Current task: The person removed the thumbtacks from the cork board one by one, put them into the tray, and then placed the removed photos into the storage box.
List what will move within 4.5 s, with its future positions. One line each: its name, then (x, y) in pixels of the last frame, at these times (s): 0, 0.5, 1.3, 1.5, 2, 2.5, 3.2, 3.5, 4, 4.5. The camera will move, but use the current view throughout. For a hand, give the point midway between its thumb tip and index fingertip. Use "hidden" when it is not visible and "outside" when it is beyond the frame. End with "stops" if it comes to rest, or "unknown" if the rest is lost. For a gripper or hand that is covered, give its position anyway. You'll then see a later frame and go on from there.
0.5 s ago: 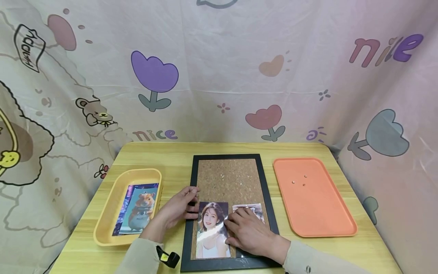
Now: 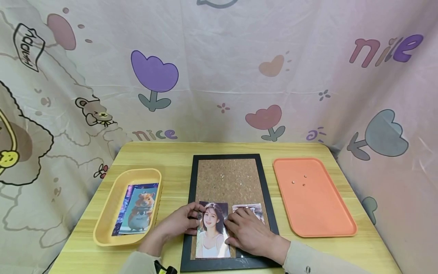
photo of a woman: (213, 230) (213, 229) (211, 221) (207, 217) (199, 209) (174, 207) (134, 205) (128, 206) (132, 209) (136, 210)
left hand: (198, 219) (200, 221) (195, 211) (193, 207) (183, 199) (161, 196) (120, 197) (115, 198) (118, 200) (123, 200)
right hand: (220, 235) (220, 235) (230, 228) (241, 224) (264, 216) stops

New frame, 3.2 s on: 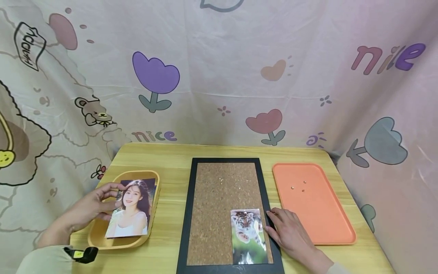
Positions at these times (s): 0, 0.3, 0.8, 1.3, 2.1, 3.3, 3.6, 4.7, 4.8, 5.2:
left hand: (117, 199) (112, 200) (115, 202) (120, 202) (120, 199) (204, 221) (234, 237) (234, 242) (235, 241) unknown
right hand: (263, 222) (263, 222) (262, 222) (262, 222) (262, 222) (263, 220) (262, 220) (249, 211) (246, 212) (243, 216)

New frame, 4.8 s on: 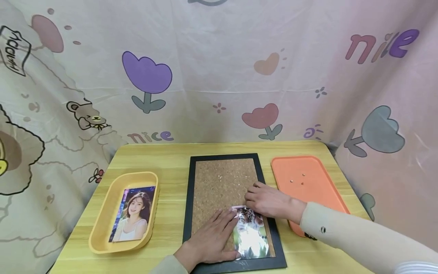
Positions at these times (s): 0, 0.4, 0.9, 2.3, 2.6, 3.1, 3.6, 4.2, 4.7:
small metal thumbtack: (246, 207) (245, 208) (244, 208) (245, 208) (245, 208) (244, 208) (242, 207) (251, 192) (297, 181)
right hand: (246, 208) (243, 213) (241, 212) (241, 209) (241, 208) (241, 209) (239, 210) (251, 198) (293, 178)

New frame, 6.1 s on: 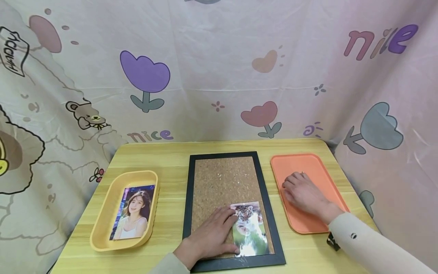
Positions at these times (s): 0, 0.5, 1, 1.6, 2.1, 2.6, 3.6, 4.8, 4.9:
photo of a tiger: (249, 228) (249, 228) (249, 228) (249, 228) (247, 227) (247, 226) (228, 210) (159, 196) (147, 195)
left hand: (236, 233) (221, 205) (222, 205) (231, 220) (231, 223) (232, 222) (213, 204) (142, 190) (129, 190)
right hand: (282, 191) (257, 218) (253, 228) (253, 228) (253, 229) (253, 229) (257, 231) stops

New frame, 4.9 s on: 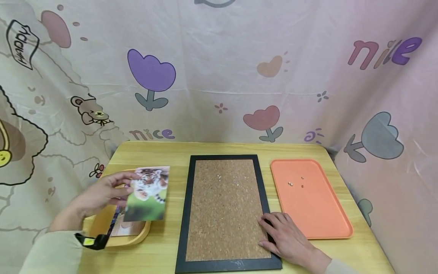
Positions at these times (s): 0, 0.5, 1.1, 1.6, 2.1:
photo of a tiger: (147, 193) (125, 201) (130, 207) (131, 209) hidden
left hand: (130, 187) (108, 194) (115, 200) (120, 201) unknown

